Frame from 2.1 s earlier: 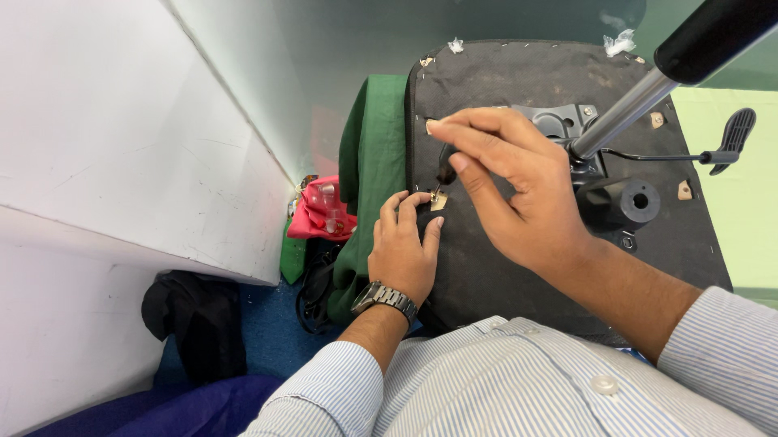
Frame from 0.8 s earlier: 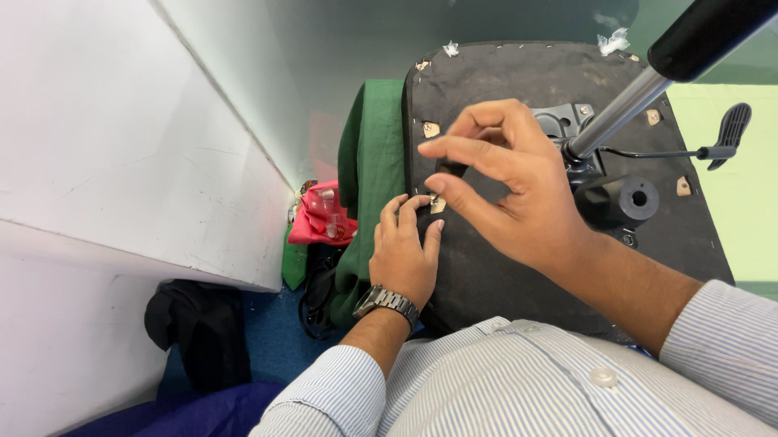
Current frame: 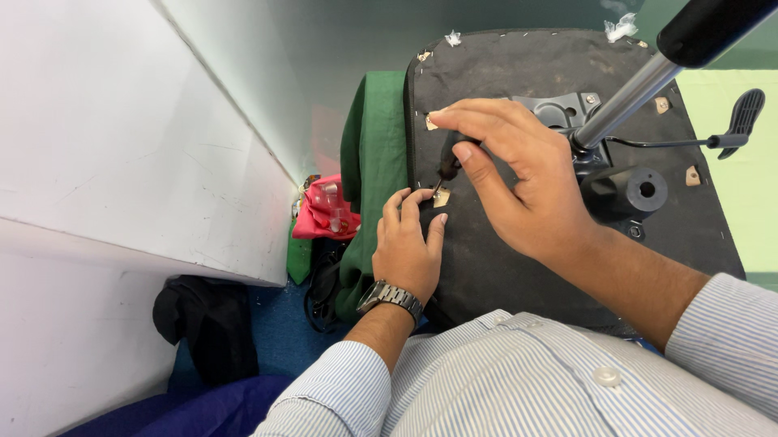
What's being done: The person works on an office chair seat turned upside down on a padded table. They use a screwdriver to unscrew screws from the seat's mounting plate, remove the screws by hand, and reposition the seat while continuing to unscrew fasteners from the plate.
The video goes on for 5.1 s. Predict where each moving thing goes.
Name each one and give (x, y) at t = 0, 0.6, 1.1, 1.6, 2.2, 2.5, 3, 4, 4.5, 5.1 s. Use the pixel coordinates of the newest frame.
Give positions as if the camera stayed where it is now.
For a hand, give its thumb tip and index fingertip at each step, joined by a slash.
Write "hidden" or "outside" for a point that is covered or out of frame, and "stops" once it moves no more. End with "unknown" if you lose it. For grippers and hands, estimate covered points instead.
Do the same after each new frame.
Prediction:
right hand: (462, 148)/(444, 123) (469, 147)/(444, 131) (468, 147)/(443, 126) (473, 143)/(447, 133) (451, 161)/(439, 131) (469, 144)/(450, 112) (476, 146)/(447, 127) (482, 142)/(459, 114) (484, 149)/(455, 123) (473, 159)/(446, 129)

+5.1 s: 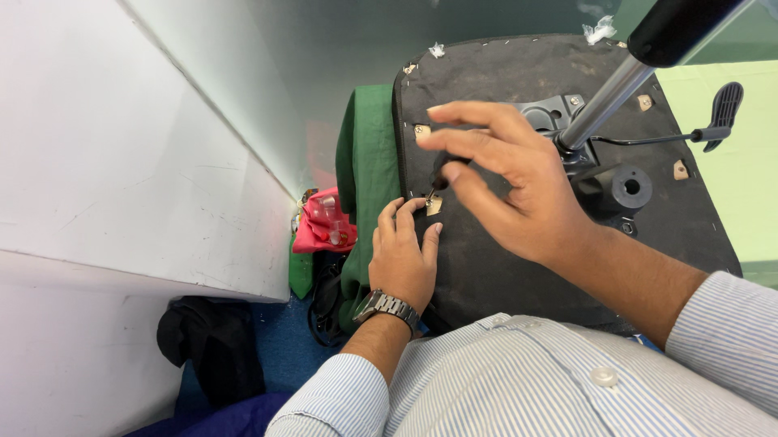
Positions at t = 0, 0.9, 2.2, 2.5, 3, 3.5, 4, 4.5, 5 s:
left hand: (437, 227)/(419, 203) (440, 228)/(422, 205) (443, 229)/(425, 206) (442, 228)/(425, 205) (441, 227)/(423, 204) (440, 225)/(424, 203) (440, 226)/(423, 204) (455, 211)/(416, 156) (462, 185)/(434, 172)
right hand: (455, 168)/(426, 140) (465, 166)/(429, 141) (445, 158)/(427, 123) (422, 180)/(411, 158) (432, 158)/(413, 134) (439, 155)/(418, 124) (435, 168)/(414, 141) (454, 157)/(425, 122) (446, 161)/(431, 123)

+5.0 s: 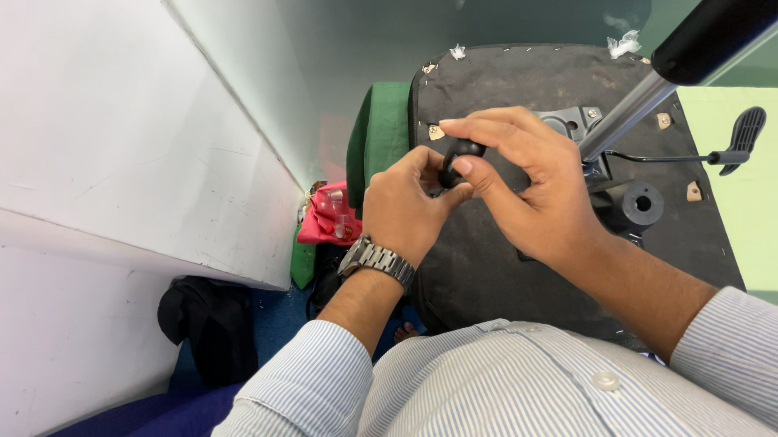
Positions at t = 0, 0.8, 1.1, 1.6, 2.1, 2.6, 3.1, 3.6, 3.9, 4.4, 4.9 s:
black-handled screwdriver: (452, 171) (454, 166) (458, 158) (460, 152) (460, 152) (457, 157) (463, 164) (460, 163) (458, 161) (463, 164) (462, 167)
left hand: (470, 190)/(444, 175) (480, 177)/(462, 137) (457, 172)/(458, 140) (469, 173)/(469, 129) (483, 172)/(470, 129) (482, 177)/(450, 159) (481, 184)/(458, 160) (477, 171)/(470, 147) (480, 172)/(457, 146) (479, 185)/(451, 169) (479, 177)/(460, 153)
right hand: (457, 164)/(446, 125) (462, 164)/(456, 134) (486, 147)/(461, 121) (484, 141)/(464, 107) (472, 140)/(450, 102) (474, 148)/(456, 113) (465, 159)/(456, 121) (474, 161)/(449, 132) (465, 155)/(452, 117) (462, 157)/(455, 118) (470, 162)/(458, 126)

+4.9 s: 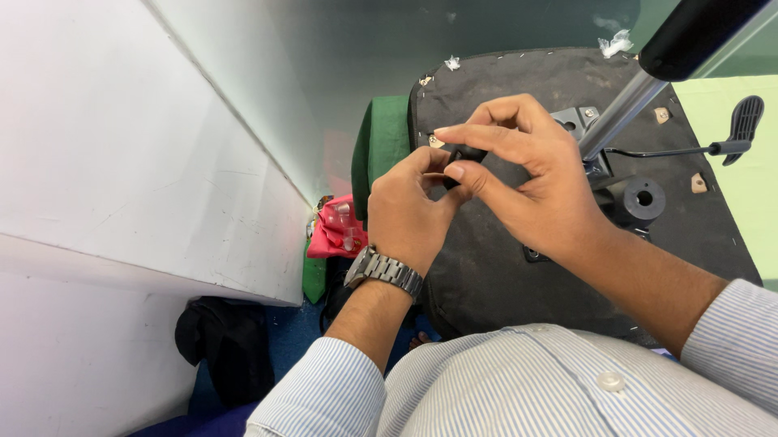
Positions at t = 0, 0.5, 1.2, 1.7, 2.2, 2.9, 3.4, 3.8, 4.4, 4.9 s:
black-handled screwdriver: (455, 175) (460, 185) (464, 179) (467, 182) (469, 183) (471, 179) (471, 181) (468, 186) (468, 181) (464, 181)
small metal screw: hidden (443, 213) (446, 215) (453, 209) (456, 209) (461, 211) (461, 211) (456, 214) stops
left hand: (472, 182)/(452, 160) (450, 232)/(446, 197) (452, 231)/(440, 210) (455, 234)/(442, 211) (456, 233)/(441, 215) (456, 236)/(440, 218) (458, 238)/(442, 220) (457, 238)/(443, 213) stops
right hand: (461, 170)/(446, 137) (457, 179)/(452, 149) (471, 166)/(454, 132) (471, 173)/(457, 146) (470, 178)/(454, 152) (480, 181)/(456, 142) (481, 183)/(458, 145) (477, 182)/(456, 145) (482, 181)/(457, 143) (478, 184)/(451, 153)

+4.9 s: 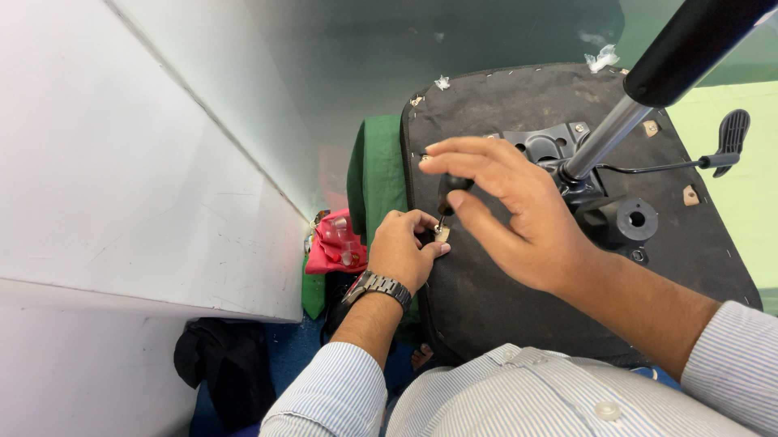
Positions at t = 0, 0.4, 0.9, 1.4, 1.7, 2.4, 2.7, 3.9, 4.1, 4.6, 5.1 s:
right hand: (462, 202)/(434, 173) (461, 198)/(438, 167) (462, 198)/(437, 168) (459, 199)/(431, 171) (456, 200)/(437, 162) (452, 207)/(433, 178) (458, 195)/(434, 167) (433, 205)/(425, 168) (454, 190)/(431, 156) (462, 193)/(441, 158) (456, 199)/(437, 168)

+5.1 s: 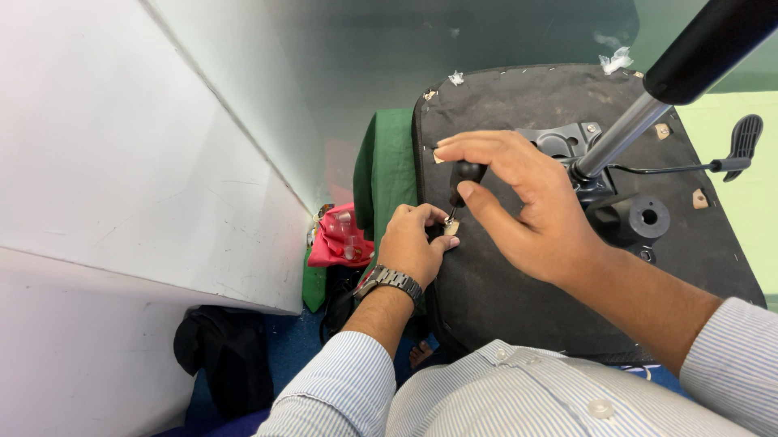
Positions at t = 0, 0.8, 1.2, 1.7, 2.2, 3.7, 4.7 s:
black-handled screwdriver: (459, 193) (460, 190) (457, 198) (509, 216) (543, 290) stops
left hand: (456, 243)/(444, 223) (456, 242)/(442, 223) (454, 244)/(446, 212) (459, 230)/(441, 227) (451, 224)/(455, 214) (450, 225)/(453, 218) (446, 220)/(453, 216)
right hand: (467, 191)/(450, 158) (463, 175)/(445, 144) (455, 185)/(441, 150) (492, 170)/(473, 134) (475, 229)/(460, 220) (475, 233)/(456, 226) (474, 231)/(458, 229)

